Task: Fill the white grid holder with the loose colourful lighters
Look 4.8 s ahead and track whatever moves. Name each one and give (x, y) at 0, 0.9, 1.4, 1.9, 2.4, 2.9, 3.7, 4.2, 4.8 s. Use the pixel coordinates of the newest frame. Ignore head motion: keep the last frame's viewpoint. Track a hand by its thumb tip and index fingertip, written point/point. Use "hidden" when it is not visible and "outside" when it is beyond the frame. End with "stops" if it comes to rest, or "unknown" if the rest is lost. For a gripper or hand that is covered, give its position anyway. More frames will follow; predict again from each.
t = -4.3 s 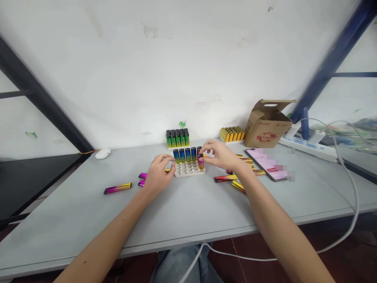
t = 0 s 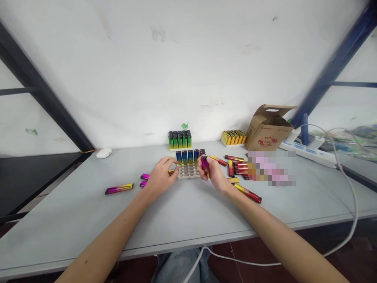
purple and gold lighter: (170, 172) (170, 172) (170, 172) (170, 172) (170, 172) (164, 174) (183, 154) (180, 154) (208, 142)
left hand: (177, 167)/(179, 166) (169, 165)/(169, 168) (171, 166)/(171, 169) (173, 168)/(173, 170) (164, 159)/(165, 161) (159, 173)/(159, 168) (179, 151)/(178, 148) (182, 157)/(173, 153) (169, 152)/(174, 150)
right hand: (205, 157)/(200, 167) (204, 163)/(202, 159) (209, 165)/(206, 163) (207, 165)/(203, 164) (209, 158)/(204, 154) (207, 157)/(203, 155) (203, 163)/(200, 154) (180, 163)/(173, 156) (204, 136)/(200, 138)

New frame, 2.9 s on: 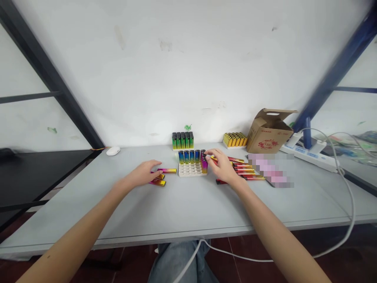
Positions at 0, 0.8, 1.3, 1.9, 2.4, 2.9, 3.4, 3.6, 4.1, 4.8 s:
purple and gold lighter: (167, 171) (182, 152) (181, 153) (205, 143) (215, 141) (217, 142) (216, 143) (216, 143) (215, 144) (209, 148)
left hand: (162, 171)/(162, 167) (181, 151)/(180, 148) (183, 156)/(175, 153) (172, 151)/(176, 149) (173, 153)/(178, 153) (173, 154)/(179, 154) (174, 155)/(177, 149) (175, 155)/(176, 148) (175, 155)/(177, 149) (175, 155)/(179, 151)
right hand: (207, 158)/(204, 156) (203, 162)/(200, 154) (181, 161)/(176, 155) (205, 137)/(201, 139) (225, 130)/(216, 137) (225, 131)/(219, 137) (225, 134)/(219, 139) (223, 135)/(218, 139) (222, 133)/(218, 140) (212, 141)/(210, 145)

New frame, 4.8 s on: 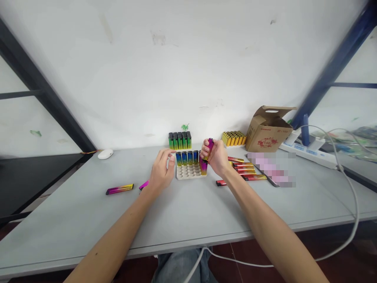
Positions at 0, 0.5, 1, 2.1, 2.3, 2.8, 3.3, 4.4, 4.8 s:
purple and gold lighter: (209, 149) (210, 146) (196, 153) (196, 159) stops
purple and gold lighter: (144, 186) (144, 186) (144, 186) (144, 186) (144, 186) (144, 186) (155, 179) (177, 168) (182, 166)
left hand: (172, 157)/(176, 153) (171, 157)/(172, 148) (175, 160)/(179, 155) (176, 161)/(180, 158) (175, 161)/(180, 158) (167, 160)/(169, 158) (161, 182)/(153, 182) (183, 167)/(183, 167) (184, 167)/(180, 166)
right hand: (211, 141)/(209, 145) (210, 139)/(208, 142) (194, 150)/(193, 147) (196, 158)/(191, 157) (198, 158)/(193, 158) (200, 152)/(194, 150) (201, 153)/(194, 151) (187, 166)/(179, 158) (188, 169)/(184, 164)

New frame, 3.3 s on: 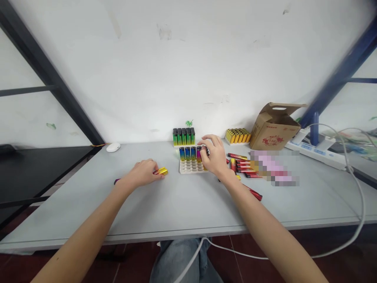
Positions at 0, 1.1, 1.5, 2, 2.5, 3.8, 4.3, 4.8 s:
purple and gold lighter: (159, 171) (180, 161) (186, 159) (207, 150) (221, 143) (216, 145) (216, 144) (219, 143)
left hand: (164, 176)/(157, 175) (186, 162)/(186, 162) (187, 162)/(183, 160) (176, 160)/(178, 168) (179, 160)/(180, 173) stops
right hand: (204, 149)/(197, 147) (189, 161)/(182, 154) (191, 164)/(187, 159) (212, 141)/(206, 151) (232, 133)/(226, 144) (220, 138)/(219, 139) (220, 135)/(216, 140) (218, 135)/(218, 138)

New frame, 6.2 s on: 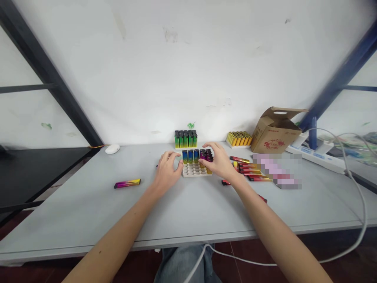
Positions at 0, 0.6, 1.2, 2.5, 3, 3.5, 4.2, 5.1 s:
purple and gold lighter: hidden hidden (172, 154) (212, 152) (216, 150) (216, 151) (214, 152) (205, 162)
left hand: (180, 161)/(181, 157) (170, 167)/(170, 160) (175, 155)/(173, 151) (176, 157)/(180, 159) stops
right hand: (202, 159)/(202, 149) (207, 151)/(204, 144) (200, 161)/(196, 159) (220, 138)/(215, 148) (220, 141)/(220, 149) (217, 144)/(218, 149) (218, 141)/(214, 146) (204, 162)/(200, 159)

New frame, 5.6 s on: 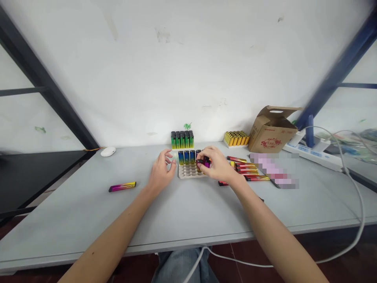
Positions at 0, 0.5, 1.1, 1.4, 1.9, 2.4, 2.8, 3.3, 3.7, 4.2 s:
purple and gold lighter: (123, 186) (123, 186) (129, 182) (178, 158) (188, 157) (202, 159) (220, 148) stops
left hand: (173, 161)/(171, 151) (171, 163)/(171, 155) (130, 183)/(136, 176) (178, 160)/(176, 146) (188, 160)/(184, 152) (186, 160)/(185, 152) stops
right hand: (202, 165)/(198, 163) (202, 164)/(198, 162) (203, 155)/(200, 155) (196, 161)/(192, 150) (193, 160)/(192, 156) (199, 158)/(195, 156) (218, 142)/(215, 144) (227, 138)/(221, 147) (225, 139)/(221, 146) (226, 136)/(218, 145)

